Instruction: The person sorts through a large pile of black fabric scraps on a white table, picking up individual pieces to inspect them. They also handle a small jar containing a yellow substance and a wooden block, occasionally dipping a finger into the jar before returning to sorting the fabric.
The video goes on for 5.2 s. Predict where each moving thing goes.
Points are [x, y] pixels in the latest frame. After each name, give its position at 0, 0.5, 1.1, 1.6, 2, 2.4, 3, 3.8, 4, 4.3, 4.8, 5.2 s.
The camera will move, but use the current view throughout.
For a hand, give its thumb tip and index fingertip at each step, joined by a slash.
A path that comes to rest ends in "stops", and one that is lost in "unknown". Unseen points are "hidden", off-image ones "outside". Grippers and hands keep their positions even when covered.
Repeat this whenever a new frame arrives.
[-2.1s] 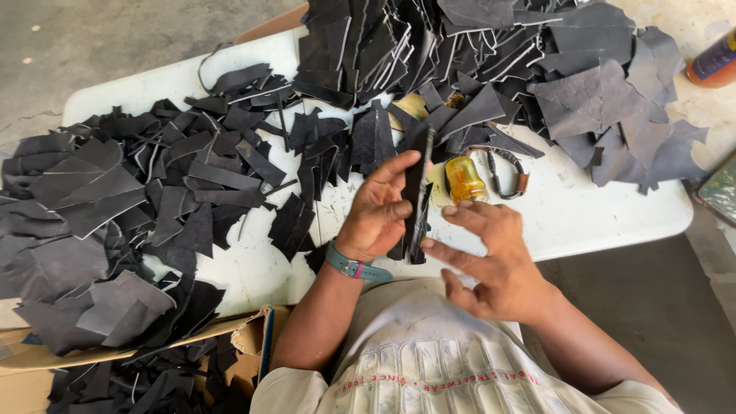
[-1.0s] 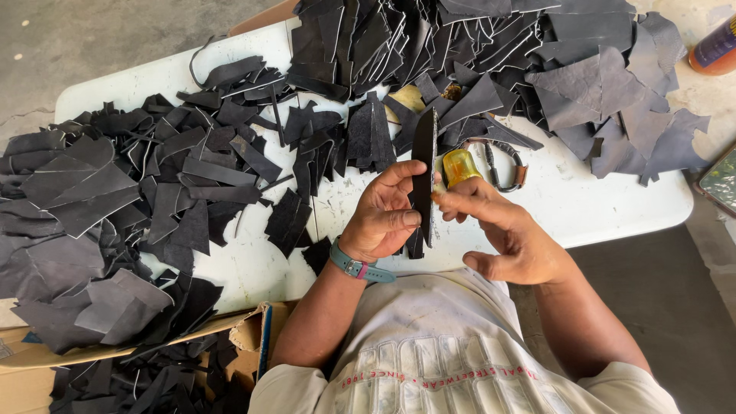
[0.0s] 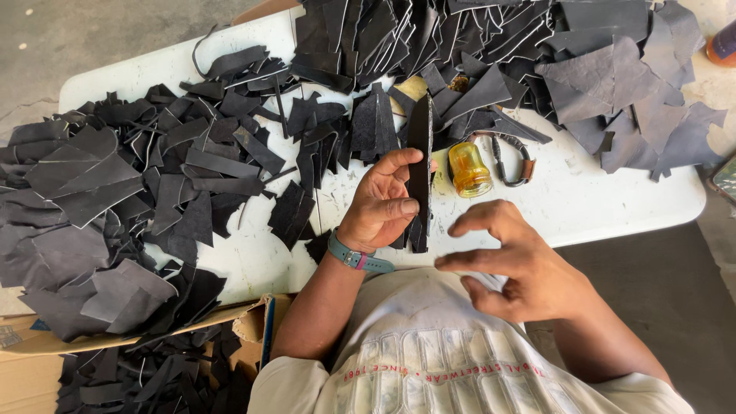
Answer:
tapered black fabric scrap: [420, 164] [441, 200] [429, 191] [423, 186] [414, 170] [360, 133] [361, 128] stops
flared black fabric scrap: [413, 116] [413, 116] [413, 116] [413, 116] [413, 116] [413, 116] [413, 116] [436, 101] [412, 98] [371, 138] [401, 189] [414, 226]
left hand: [412, 207]/[418, 157] [422, 226]/[436, 167] [413, 222]/[430, 162] [414, 212]/[428, 154] [412, 207]/[417, 135] [359, 138]/[342, 107] [348, 133]/[355, 131] [420, 103]/[417, 95] [401, 89]/[401, 78] [393, 113]/[387, 81] [416, 174]/[421, 143] [418, 197]/[424, 158]
right hand: [475, 282]/[447, 260] [480, 226]/[472, 162] [466, 226]/[447, 190] [460, 229]/[436, 204] [455, 237]/[430, 214] [473, 237]/[460, 210] [489, 221]/[481, 195] [480, 217]/[475, 192] [482, 216]/[475, 188] [496, 229]/[482, 206] [493, 219]/[479, 171] [475, 233]/[452, 171]

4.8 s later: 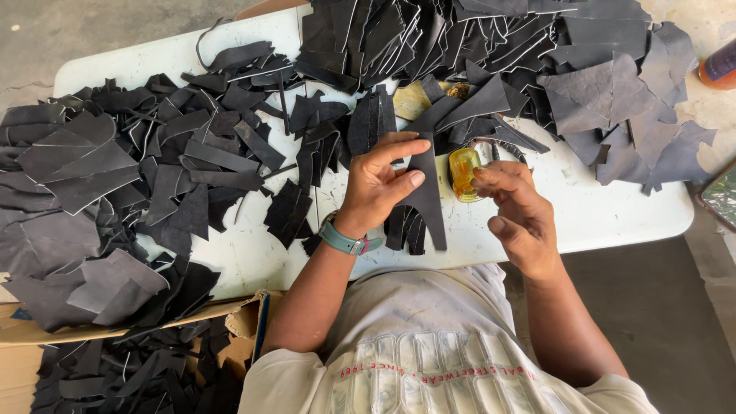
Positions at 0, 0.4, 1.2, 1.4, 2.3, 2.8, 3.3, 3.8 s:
flared black fabric scrap: [423, 187] [422, 223] [421, 231] [419, 227] [437, 190] [420, 180] [421, 176] [446, 184]
left hand: [419, 177]/[426, 148] [420, 201]/[427, 163] [417, 207]/[427, 168] [415, 202]/[425, 163] [423, 199]/[428, 162] [406, 191]/[406, 156] [402, 195]/[407, 168] [423, 209]/[430, 168]
right hand: [494, 225]/[482, 177] [476, 238]/[456, 176] [453, 230]/[446, 187] [449, 242]/[437, 201] [453, 248]/[471, 187] [467, 245]/[464, 211] [487, 231]/[474, 204] [466, 242]/[453, 183]

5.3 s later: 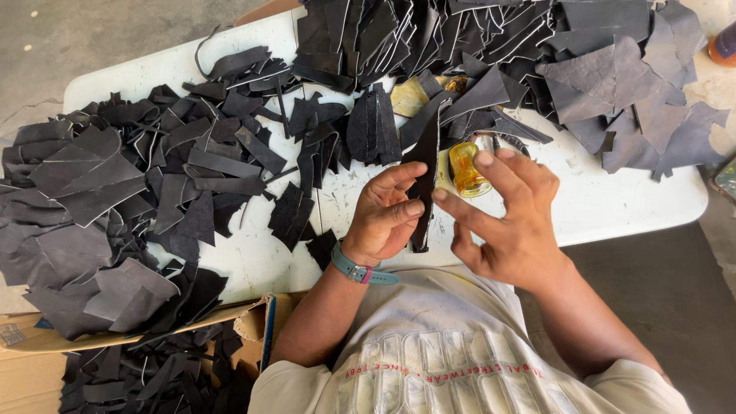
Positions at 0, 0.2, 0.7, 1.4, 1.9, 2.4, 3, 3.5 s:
flared black fabric scrap: [425, 167] [425, 165] [420, 156] [425, 165] [394, 158] [355, 125] [351, 130] [345, 125]
left hand: [417, 207]/[419, 167] [417, 208]/[420, 166] [413, 199]/[416, 149] [415, 211]/[421, 161] [397, 169]/[391, 144] [339, 128]/[341, 116] [320, 131]/[344, 127] [437, 115]/[429, 109]
right hand: [464, 214]/[442, 191] [463, 203]/[446, 173] [446, 248]/[419, 229] [462, 199]/[440, 171] [476, 229]/[469, 203] [491, 217]/[493, 186] [492, 223]/[484, 195] [486, 214]/[474, 186]

